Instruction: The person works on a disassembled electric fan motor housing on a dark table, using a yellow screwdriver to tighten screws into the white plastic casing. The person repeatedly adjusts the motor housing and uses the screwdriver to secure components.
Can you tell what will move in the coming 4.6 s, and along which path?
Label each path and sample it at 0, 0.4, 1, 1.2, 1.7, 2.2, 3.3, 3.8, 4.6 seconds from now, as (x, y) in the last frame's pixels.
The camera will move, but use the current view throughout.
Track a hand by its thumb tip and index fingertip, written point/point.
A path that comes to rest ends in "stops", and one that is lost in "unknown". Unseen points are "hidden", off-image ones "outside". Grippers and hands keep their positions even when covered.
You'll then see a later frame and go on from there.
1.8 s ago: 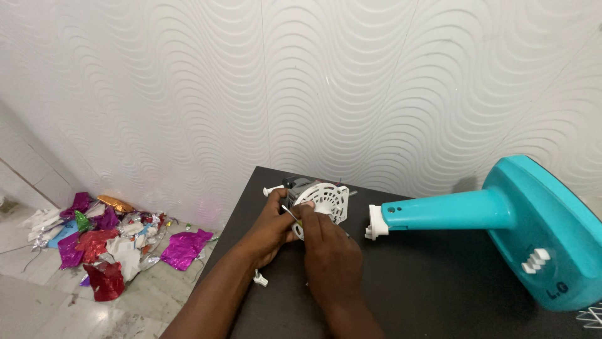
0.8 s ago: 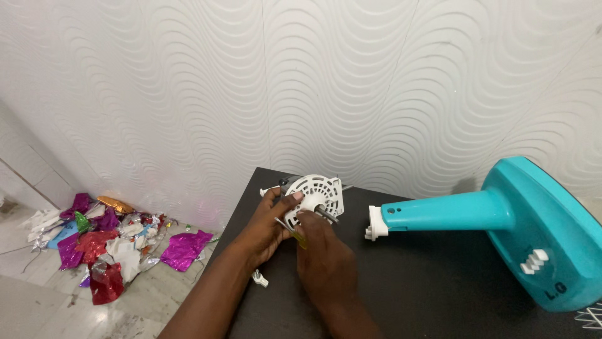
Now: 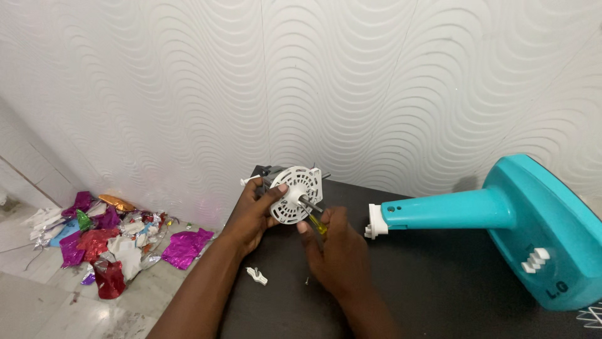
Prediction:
right hand: (302, 225)/(325, 223) (310, 229)/(314, 210) (310, 227)/(316, 215) (308, 228)/(312, 215) (307, 230)/(315, 220) (307, 227)/(320, 221) (302, 223)/(317, 222) (302, 223)/(320, 232) (308, 226)/(316, 222)

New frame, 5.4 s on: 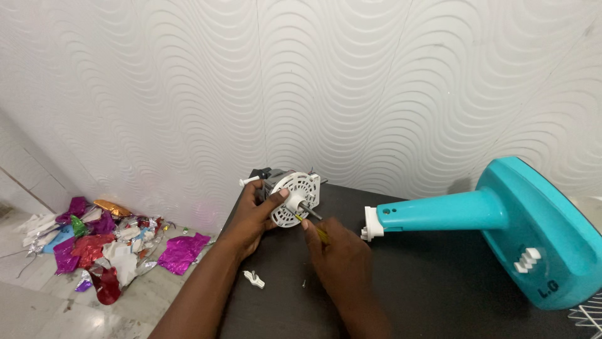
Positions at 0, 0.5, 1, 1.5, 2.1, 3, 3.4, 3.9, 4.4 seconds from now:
right hand: (306, 227)/(320, 235) (308, 226)/(326, 231) (302, 231)/(316, 234) (297, 232)/(313, 231) (297, 228)/(312, 230) (302, 233)/(315, 238) (307, 222)/(317, 243) (314, 224)/(327, 220) (313, 221)/(320, 238)

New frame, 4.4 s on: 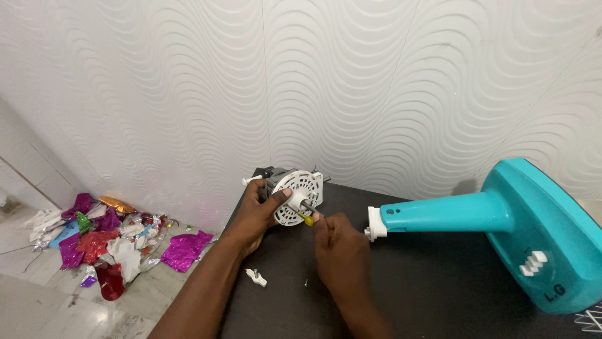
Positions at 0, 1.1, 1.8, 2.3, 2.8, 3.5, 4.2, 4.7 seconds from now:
yellow screwdriver: (309, 221) (311, 226) (311, 232) (306, 225) (313, 229) (307, 223) (319, 237) (313, 254)
right hand: (318, 220)/(324, 237) (302, 227)/(317, 235) (300, 224)/(311, 239) (298, 228)/(312, 235) (300, 221)/(307, 236) (304, 222)/(304, 240) (319, 244)/(325, 245) (309, 269)/(319, 262)

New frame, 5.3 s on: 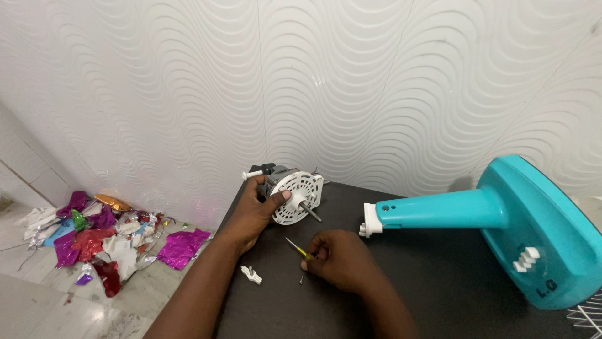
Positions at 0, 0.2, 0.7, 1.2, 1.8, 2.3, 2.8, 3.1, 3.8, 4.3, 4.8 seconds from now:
small metal screw: (301, 280) (301, 280) hidden hidden hidden (305, 212) (303, 211) (302, 210) (303, 210) hidden hidden
left hand: (289, 191)/(273, 179) (289, 191)/(273, 178) (288, 192)/(272, 179) (289, 191)/(274, 179) (271, 176)/(277, 182) (280, 177)/(284, 186) (279, 179)/(284, 186) (281, 178)/(285, 186) (282, 179)/(286, 185) (281, 177)/(285, 184) (276, 176)/(279, 182)
right hand: (305, 269)/(312, 258) (306, 266)/(316, 257) (300, 289)/(301, 274) (300, 285)/(300, 281) (301, 247)/(305, 244) (307, 224)/(309, 215) (304, 219)/(304, 214) (302, 218)/(305, 215) (302, 218)/(308, 217) (297, 219)/(312, 222) (299, 272)/(314, 265)

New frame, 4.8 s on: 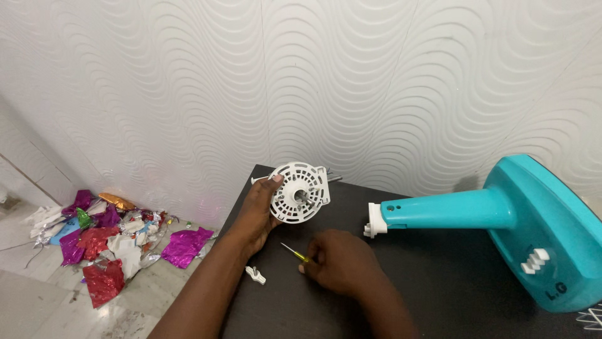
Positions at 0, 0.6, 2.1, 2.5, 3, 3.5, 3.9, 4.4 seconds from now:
yellow screwdriver: (306, 260) (319, 231) (324, 221) (322, 217) (321, 221) stops
right hand: (302, 272)/(317, 265) (308, 235)/(317, 226) (318, 222)/(326, 216) (321, 224)/(330, 219) (319, 224)/(330, 224) (313, 229)/(329, 223) (313, 219)/(329, 229) (309, 225)/(328, 217)

